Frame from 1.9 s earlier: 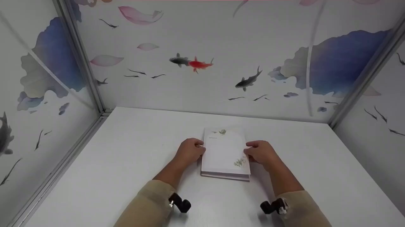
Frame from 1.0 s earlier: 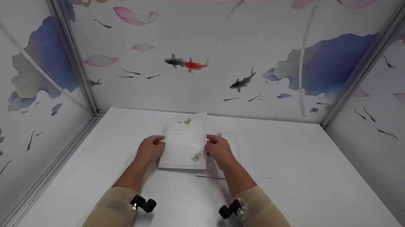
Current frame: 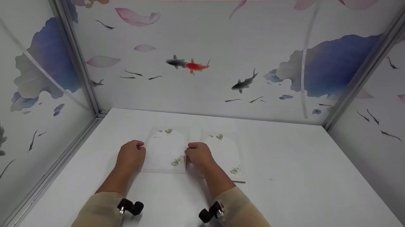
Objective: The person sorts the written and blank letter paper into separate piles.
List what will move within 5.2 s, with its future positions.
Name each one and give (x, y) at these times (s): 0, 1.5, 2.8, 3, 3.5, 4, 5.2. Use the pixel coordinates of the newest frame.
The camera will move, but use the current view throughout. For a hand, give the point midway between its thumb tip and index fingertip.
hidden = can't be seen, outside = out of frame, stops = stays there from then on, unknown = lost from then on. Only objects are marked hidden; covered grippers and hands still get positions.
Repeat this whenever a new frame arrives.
left hand: (148, 146) (194, 137) (213, 162) (213, 162) (214, 162) (207, 150) (209, 145)
right hand: (190, 148) (241, 145) (237, 168) (237, 166) (238, 166) (243, 157) (250, 153)

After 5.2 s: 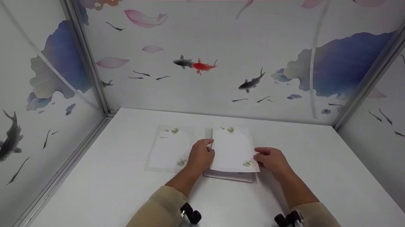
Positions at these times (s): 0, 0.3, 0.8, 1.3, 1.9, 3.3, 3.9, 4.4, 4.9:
blank floral letter sheet: (234, 149) (247, 151) (278, 155) (290, 160) (290, 165) stops
blank floral letter sheet: (229, 175) (229, 175) (229, 175) (229, 175) (229, 175) (229, 175) (229, 175) (233, 157) (231, 158)
left hand: (216, 145) (230, 146) (259, 153) (271, 162) (274, 166) (226, 140) (217, 142) (220, 163) (220, 161)
right hand: (257, 153) (270, 152) (301, 158) (315, 165) (317, 171) (253, 143) (240, 146) (240, 167) (241, 165)

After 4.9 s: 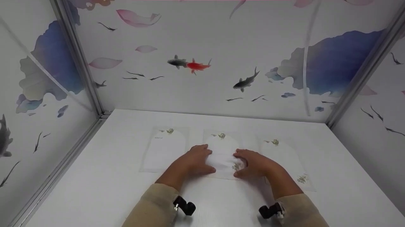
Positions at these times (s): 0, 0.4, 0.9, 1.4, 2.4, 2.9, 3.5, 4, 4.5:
blank floral letter sheet: (223, 154) (223, 154) (223, 154) (224, 152) (234, 151) (258, 154) (290, 162) (286, 163) (285, 163)
left hand: (216, 161) (216, 160) (216, 154) (205, 146) (215, 144) (237, 149) (271, 163) stops
right hand: (236, 164) (236, 165) (239, 155) (247, 152) (257, 150) (281, 154) (315, 167) stops

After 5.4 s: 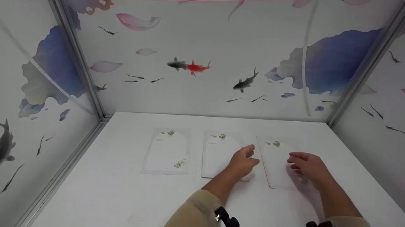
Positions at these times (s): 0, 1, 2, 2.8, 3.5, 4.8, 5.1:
written floral letter sheet: (224, 156) (224, 156) (224, 156) (224, 155) (226, 155) (197, 145) (185, 147)
left hand: (260, 153) (209, 141) (219, 161) (219, 160) (214, 149) (180, 142) (168, 143)
right hand: (291, 156) (242, 142) (238, 165) (240, 163) (245, 154) (221, 147) (208, 148)

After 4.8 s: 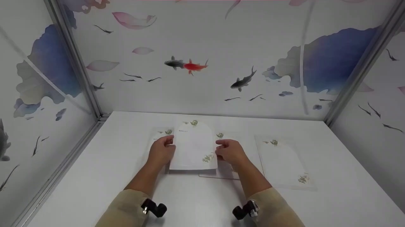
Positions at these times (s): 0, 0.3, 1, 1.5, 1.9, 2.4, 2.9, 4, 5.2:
written floral letter sheet: (194, 144) (182, 146) (167, 150) (167, 150) (164, 149) stops
left hand: (177, 141) (165, 142) (151, 145) (154, 142) (178, 138) (203, 138) (214, 136) (218, 161) (213, 150)
right hand: (219, 146) (206, 147) (190, 152) (191, 150) (202, 147) (228, 144) (245, 142) (237, 164) (240, 152)

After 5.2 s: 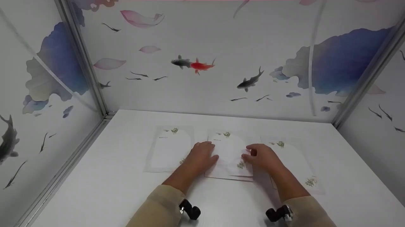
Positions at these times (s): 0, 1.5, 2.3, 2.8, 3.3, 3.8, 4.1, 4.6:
written floral letter sheet: (230, 153) (197, 145) (173, 149) stops
left hand: (219, 150) (181, 140) (158, 144) (161, 147) (172, 138) (201, 138) (212, 138) (221, 142)
right hand: (246, 153) (221, 143) (191, 150) (189, 154) (199, 148) (228, 144) (244, 143) (247, 147)

